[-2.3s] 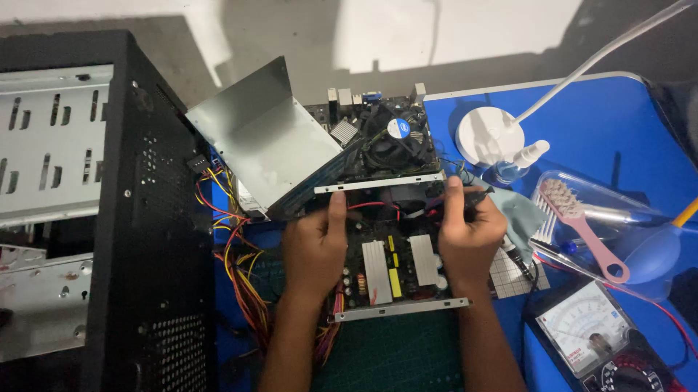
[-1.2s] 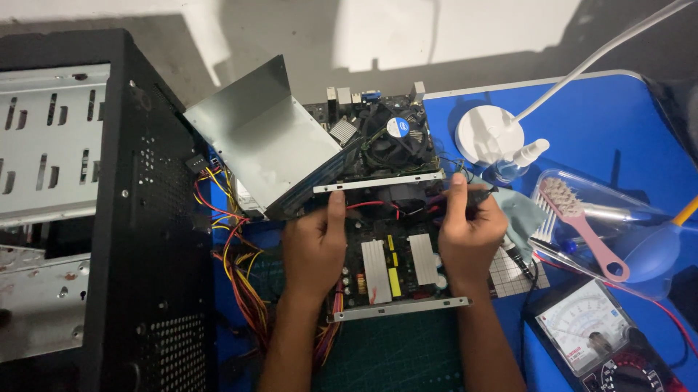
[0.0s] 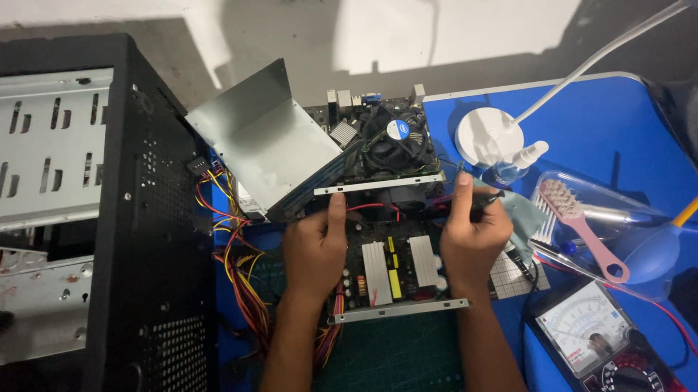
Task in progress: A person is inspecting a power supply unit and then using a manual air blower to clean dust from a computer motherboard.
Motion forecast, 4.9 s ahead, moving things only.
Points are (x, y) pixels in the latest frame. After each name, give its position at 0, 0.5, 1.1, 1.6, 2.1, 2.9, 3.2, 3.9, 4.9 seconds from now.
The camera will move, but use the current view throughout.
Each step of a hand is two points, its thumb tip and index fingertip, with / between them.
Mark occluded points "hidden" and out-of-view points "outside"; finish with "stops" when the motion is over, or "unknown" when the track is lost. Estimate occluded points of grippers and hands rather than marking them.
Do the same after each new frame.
black and red screwdriver: (480, 201) (481, 201) (470, 202) (477, 203) (479, 203) (459, 208) (450, 215) (429, 225) (432, 220)
right hand: (466, 181)/(454, 201) (469, 181)/(455, 205) (453, 178)/(446, 202) (464, 182)/(453, 202) (466, 183)/(454, 204) (444, 186)/(434, 208) (426, 198)/(433, 212) (396, 228)/(411, 221) (407, 215)/(412, 216)

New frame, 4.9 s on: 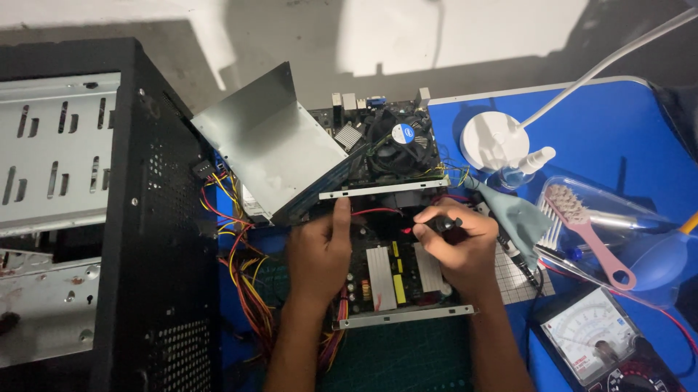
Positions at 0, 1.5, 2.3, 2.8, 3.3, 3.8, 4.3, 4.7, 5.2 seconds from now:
black and red screwdriver: (437, 224) (439, 216) (437, 216) (443, 217) (445, 212) (445, 215) (446, 215) (434, 217) (429, 218)
right hand: (412, 219)/(417, 220) (420, 205)/(420, 218) (445, 199)/(428, 213) (432, 210)/(430, 211) (457, 202)/(443, 187) (450, 214)/(445, 180) (440, 232)/(437, 185) (423, 232)/(425, 201) (416, 232)/(420, 208)

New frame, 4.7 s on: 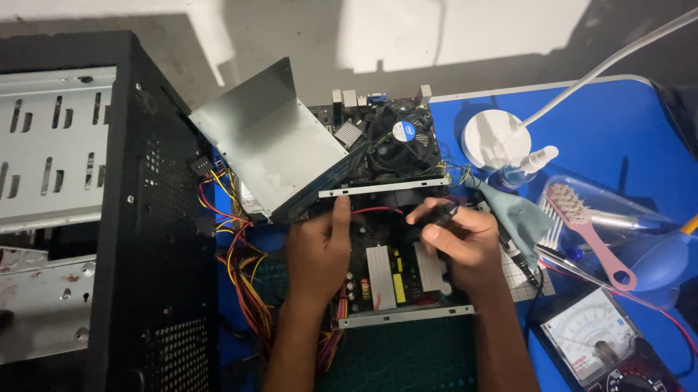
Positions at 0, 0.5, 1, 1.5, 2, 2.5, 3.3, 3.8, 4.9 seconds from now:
black and red screwdriver: (435, 217) (430, 218) (428, 216) (429, 213) (428, 215) (430, 212) (443, 212) (452, 202) (468, 206)
left hand: (341, 196)/(346, 254) (345, 194)/(345, 250) (344, 198)/(345, 254) (339, 196)/(348, 252) (344, 197)/(342, 254) (342, 194)/(345, 252) (340, 199)/(350, 248) (339, 197)/(344, 254) (345, 204)/(332, 250)
right hand: (424, 231)/(427, 200) (417, 231)/(421, 207) (414, 228)/(415, 204) (416, 224)/(419, 199) (411, 230)/(414, 210) (413, 224)/(417, 206) (428, 217)/(436, 208) (433, 202)/(443, 203) (453, 205)/(451, 196)

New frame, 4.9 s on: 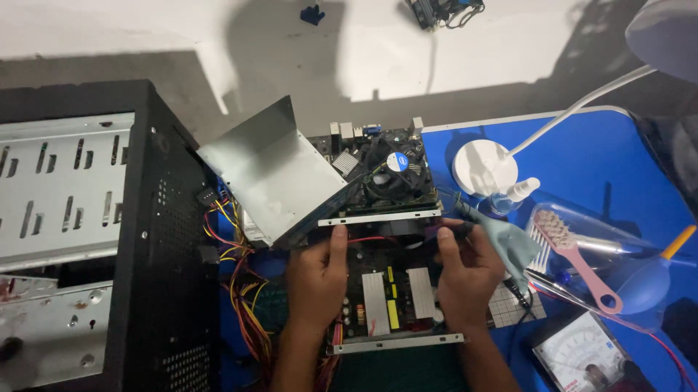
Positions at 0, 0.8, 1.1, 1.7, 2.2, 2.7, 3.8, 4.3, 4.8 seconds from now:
black and red screwdriver: (459, 232) (464, 233) (468, 236) (469, 231) (468, 226) stops
left hand: (342, 231)/(331, 275) (342, 231)/(330, 276) (340, 230)/(331, 276) (341, 230)/(334, 278) (340, 230)/(329, 277) (341, 232)/(331, 278) (338, 229)/(344, 281) stops
right hand: (445, 231)/(443, 222) (448, 230)/(450, 222) (452, 232)/(454, 228) (458, 225)/(461, 210) (454, 225)/(458, 208) (459, 224)/(459, 207) (463, 222)/(463, 207) (460, 223)/(454, 213) (463, 221)/(459, 212)

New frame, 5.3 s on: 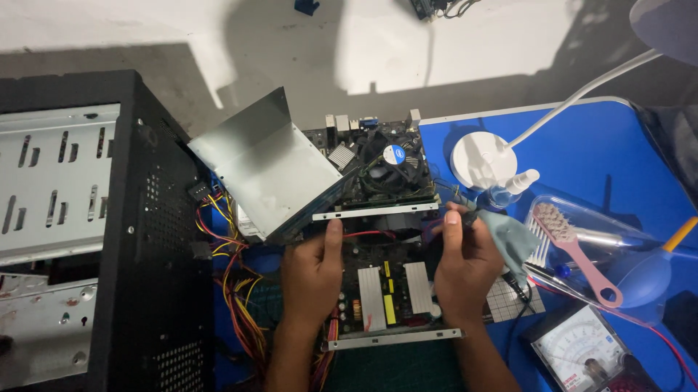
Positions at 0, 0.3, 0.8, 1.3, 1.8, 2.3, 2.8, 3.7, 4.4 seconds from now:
red and black fan wire: (368, 232) (368, 232) (368, 232) (368, 234) (364, 269) stops
left hand: (338, 227)/(325, 271) (336, 227)/(333, 273) (324, 234)/(344, 272) (343, 229)/(327, 272) (339, 236)/(330, 270) (345, 246)/(341, 267) stops
right hand: (454, 216)/(443, 215) (456, 217)/(449, 206) (457, 216)/(457, 199) (457, 216)/(442, 234) (456, 216)/(455, 200) (457, 214)/(443, 221) (458, 217)/(455, 201) (457, 215)/(452, 202) (452, 215)/(448, 203)

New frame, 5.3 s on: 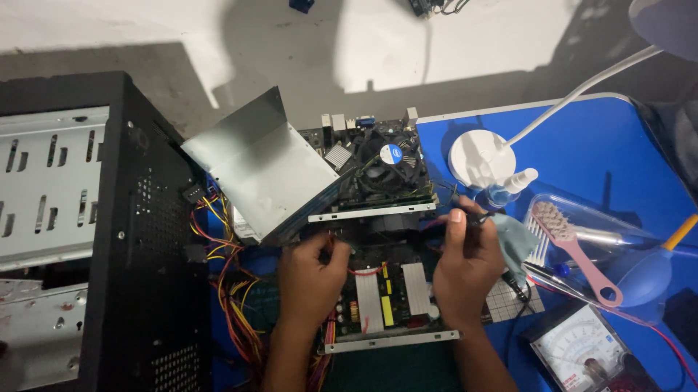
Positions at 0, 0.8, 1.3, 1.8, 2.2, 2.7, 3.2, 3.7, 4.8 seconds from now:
right hand: (459, 215)/(462, 200) (458, 216)/(461, 201) (458, 216)/(454, 204) (463, 216)/(462, 202) (453, 214)/(452, 204) (459, 216)/(458, 204) (457, 215)/(449, 209) (456, 213)/(449, 211) (455, 215)/(454, 204)

